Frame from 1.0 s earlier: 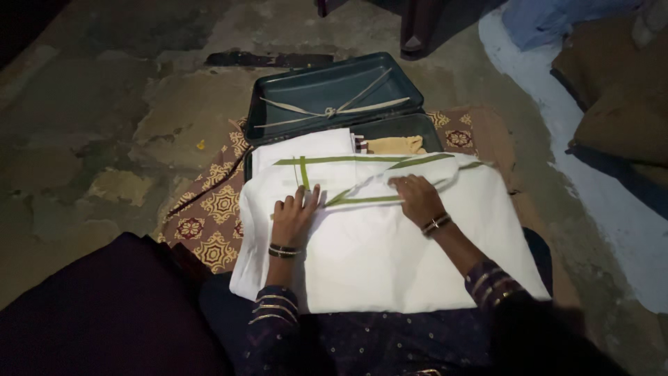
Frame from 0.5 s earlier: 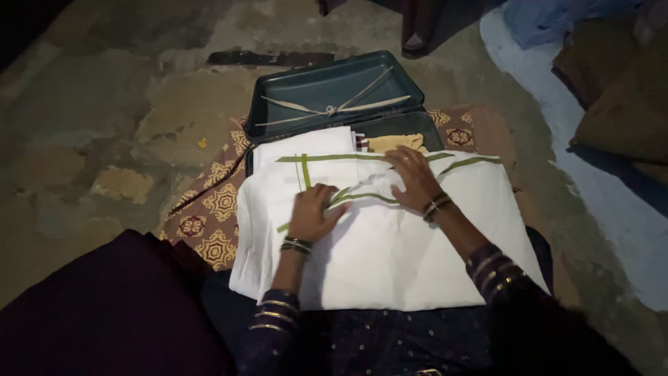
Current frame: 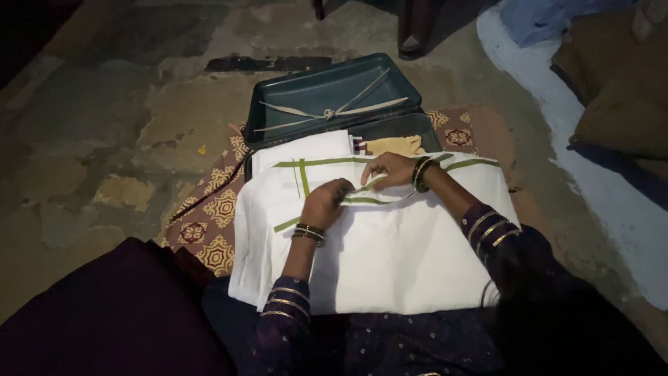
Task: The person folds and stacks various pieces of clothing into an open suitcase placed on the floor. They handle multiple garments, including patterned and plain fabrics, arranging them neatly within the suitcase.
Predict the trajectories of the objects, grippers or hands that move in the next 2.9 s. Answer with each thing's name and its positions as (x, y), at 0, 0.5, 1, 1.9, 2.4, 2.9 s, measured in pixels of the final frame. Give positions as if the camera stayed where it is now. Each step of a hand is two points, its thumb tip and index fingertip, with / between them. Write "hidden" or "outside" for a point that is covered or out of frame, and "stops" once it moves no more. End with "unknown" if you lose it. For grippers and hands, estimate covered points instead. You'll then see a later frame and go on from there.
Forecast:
left hand: (344, 200)/(350, 188) (303, 175)/(294, 171) (285, 174)/(277, 176) (356, 200)/(354, 179) (317, 186)/(305, 166) (287, 199)/(269, 177)
right hand: (374, 189)/(363, 181) (385, 172)/(390, 162) (442, 147)/(449, 154) (379, 208)/(378, 185) (429, 176)/(445, 154) (457, 180)/(473, 174)

